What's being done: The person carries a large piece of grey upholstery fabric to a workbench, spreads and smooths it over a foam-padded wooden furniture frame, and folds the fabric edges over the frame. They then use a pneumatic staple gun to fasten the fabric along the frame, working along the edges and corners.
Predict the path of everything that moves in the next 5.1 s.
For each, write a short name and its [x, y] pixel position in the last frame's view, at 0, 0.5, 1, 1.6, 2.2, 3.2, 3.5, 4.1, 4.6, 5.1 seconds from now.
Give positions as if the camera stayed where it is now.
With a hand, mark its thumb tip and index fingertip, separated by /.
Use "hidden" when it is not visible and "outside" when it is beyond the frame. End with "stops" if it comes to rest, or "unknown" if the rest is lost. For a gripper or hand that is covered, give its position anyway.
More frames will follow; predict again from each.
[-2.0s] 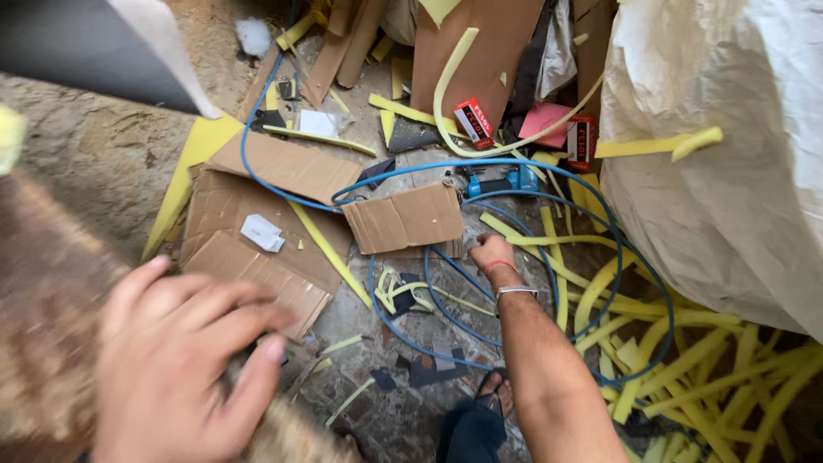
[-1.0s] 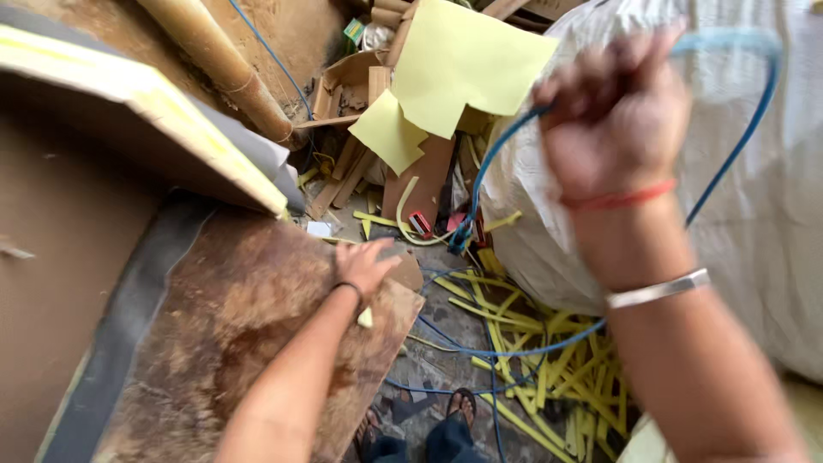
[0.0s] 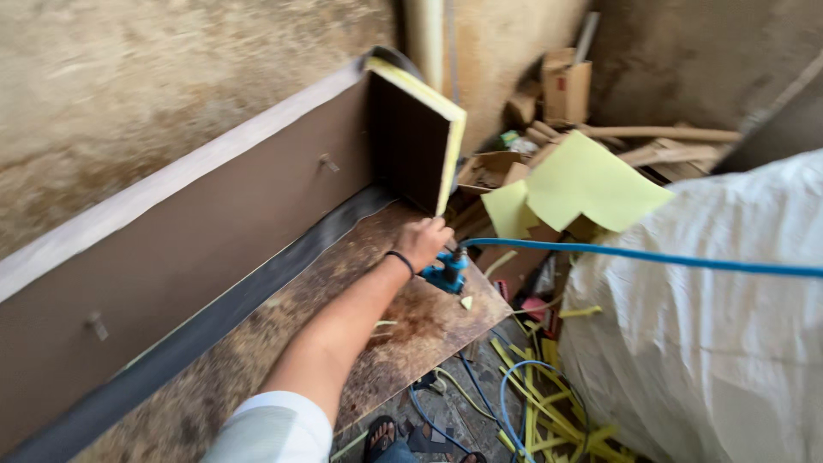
blue pneumatic staple gun: [446, 270] [279, 318] stops
blue air hose: [643, 256] [499, 332] [461, 340] stops
grey upholstery fabric: [219, 152] [219, 152] [219, 152] [310, 108] [362, 86] [376, 83] [374, 100] [349, 84] [405, 98] [418, 142]
left hand: [443, 238]/[443, 239] [304, 354]/[304, 340] [183, 213]/[165, 190] [311, 131]/[277, 123] [354, 103]/[352, 76] [423, 146]/[421, 175] [421, 163]/[418, 191] [289, 159]/[258, 120] [408, 82]/[409, 73] [443, 146]/[438, 160]
right hand: outside [652, 271]/[646, 285] [531, 272]/[532, 269] [473, 155]/[476, 129] [488, 124]/[485, 118] [453, 173]/[447, 160] [445, 112]/[432, 112] [426, 152]/[441, 131] [428, 143]/[440, 113] [439, 149]/[423, 153]

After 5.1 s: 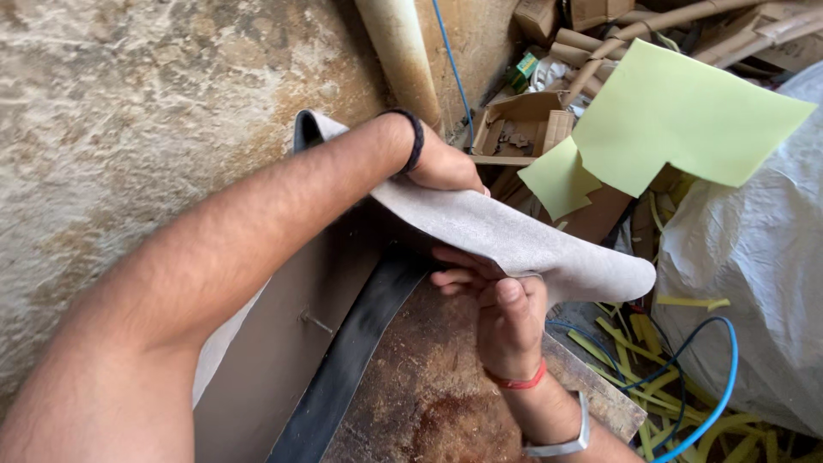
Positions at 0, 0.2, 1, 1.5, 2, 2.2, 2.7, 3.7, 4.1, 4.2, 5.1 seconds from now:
blue pneumatic staple gun: outside outside outside outside outside outside outside [526, 327] [532, 361] [518, 384] outside
blue air hose: [725, 399] [725, 399] [725, 399] [725, 399] [725, 399] [725, 399] outside [719, 460] outside outside outside
grey upholstery fabric: [444, 219] [454, 222] [366, 169] [362, 160] [359, 142] [378, 144] [368, 133] [373, 134] [361, 129] outside outside
left hand: [483, 197]/[476, 208] [491, 202]/[471, 212] [526, 290]/[571, 248] [508, 273]/[573, 240] [501, 222]/[555, 206] [507, 221]/[556, 203] [494, 207]/[557, 196] [486, 204]/[555, 189] [470, 233]/[504, 182] [439, 330]/[426, 273] outside
right hand: [511, 278]/[471, 269] [508, 266]/[473, 263] [544, 310]/[518, 300] [500, 299]/[489, 302] outside outside outside/[437, 432] [531, 342]/[532, 289] [511, 364]/[525, 340] [502, 364]/[496, 351] outside

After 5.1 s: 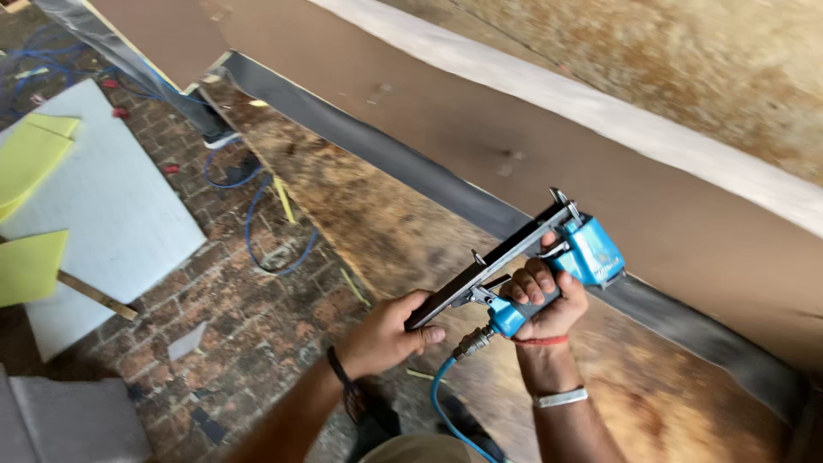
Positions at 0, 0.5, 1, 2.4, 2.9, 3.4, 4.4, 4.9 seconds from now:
blue pneumatic staple gun: [547, 270] [315, 188] [274, 67] outside [311, 25] outside [186, 187] [216, 281]
blue air hose: [441, 412] [233, 303] [186, 130] [264, 109] [269, 136] [231, 68] [134, 243] [159, 290]
strip of metal staples: hidden hidden hidden hidden hidden outside [188, 133] [203, 209]
left hand: [445, 335]/[445, 311] [269, 266]/[279, 252] [232, 159]/[242, 153] [310, 4]/[321, 5] [329, 19]/[333, 25] outside [203, 149]/[238, 150] [249, 228]/[262, 231]
right hand: [564, 275]/[546, 240] [368, 188]/[354, 165] [313, 92]/[305, 73] [355, 13]/[361, 8] [347, 44]/[352, 32] outside [206, 225]/[241, 200] [220, 317]/[255, 300]

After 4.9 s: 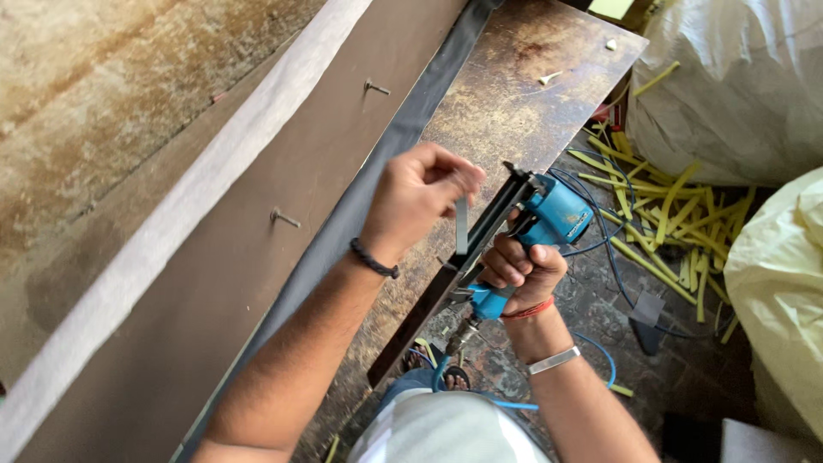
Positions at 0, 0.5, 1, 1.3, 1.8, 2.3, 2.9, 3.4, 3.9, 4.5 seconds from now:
blue pneumatic staple gun: [514, 244] [602, 182] [661, 102] [650, 61] [548, 86] [546, 92] stops
blue air hose: [514, 405] [527, 336] [672, 237] [710, 188] [651, 112] hidden hidden hidden hidden [631, 108]
grey upholstery fabric: [219, 167] [219, 167] [219, 167] [219, 167] [219, 167] [219, 167] outside outside outside outside
strip of metal staples: [462, 221] hidden hidden hidden hidden [503, 49] stops
left hand: [471, 170]/[466, 173] [481, 205]/[485, 216] [633, 97]/[629, 134] [600, 71]/[593, 103] [469, 139]/[462, 129] outside outside outside outside outside
right hand: [540, 250]/[515, 218] [615, 197]/[599, 170] [659, 114]/[632, 102] [655, 58]/[622, 53] [541, 109]/[534, 79] outside outside outside outside [545, 121]/[535, 97]

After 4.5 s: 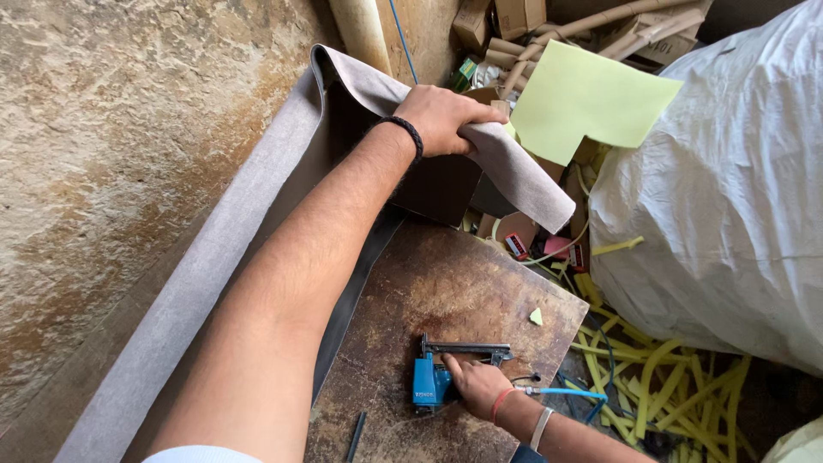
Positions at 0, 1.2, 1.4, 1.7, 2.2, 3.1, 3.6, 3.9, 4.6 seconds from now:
blue pneumatic staple gun: [453, 377] [485, 216] [471, 254] [442, 283] [394, 254] [394, 254] [441, 285] [440, 280] [339, 152]
blue air hose: [572, 392] [614, 291] [588, 329] hidden hidden hidden hidden hidden [518, 225]
grey upholstery fabric: [354, 80] [356, 77] [325, 64] [339, 77] [328, 73] [357, 101] [359, 93] [363, 91] [377, 89]
left hand: [470, 154]/[505, 117] [450, 145]/[505, 109] [393, 138]/[425, 66] [318, 65]/[332, 46] [324, 60]/[323, 69] [340, 101]/[357, 79] [345, 96]/[359, 73] [343, 93]/[360, 70] [345, 88]/[360, 68]
right hand: [462, 396]/[448, 353] [494, 245]/[493, 201] [469, 274]/[473, 242] [425, 303]/[432, 269] [361, 61]/[319, 88] [353, 132]/[348, 152] [462, 326]/[455, 292] [456, 305]/[458, 275] [386, 186]/[377, 136]

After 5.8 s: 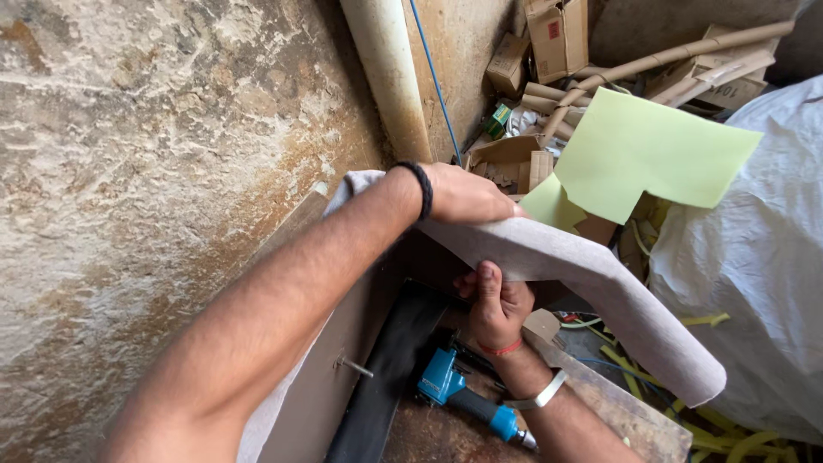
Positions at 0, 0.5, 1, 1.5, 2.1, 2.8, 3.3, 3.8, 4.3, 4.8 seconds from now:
blue pneumatic staple gun: [468, 390] [468, 390] [491, 392] [553, 344] [520, 327] [465, 299] [437, 283] [538, 336] [502, 326] [463, 377]
blue air hose: hidden hidden hidden outside [701, 455] [675, 426] [665, 406] outside [676, 425] hidden
grey upholstery fabric: [463, 238] [376, 185] [373, 187] [375, 182] [457, 205] [452, 198] [430, 194] [437, 200] [435, 200] [318, 206]
left hand: [508, 221]/[520, 224] [495, 249]/[547, 210] [494, 242]/[544, 205] [492, 241]/[545, 198] [435, 212]/[486, 183] [420, 193]/[470, 173] [435, 155]/[464, 160] [429, 161]/[458, 170] [429, 163]/[455, 172] [280, 336]/[247, 282]
right hand: [487, 267]/[474, 275] [467, 361]/[473, 346] [482, 418]/[505, 359] [547, 374]/[555, 315] [522, 364]/[522, 292] [489, 334]/[475, 270] [468, 321]/[452, 260] [538, 371]/[541, 302] [516, 358]/[507, 302] [462, 401]/[453, 360]

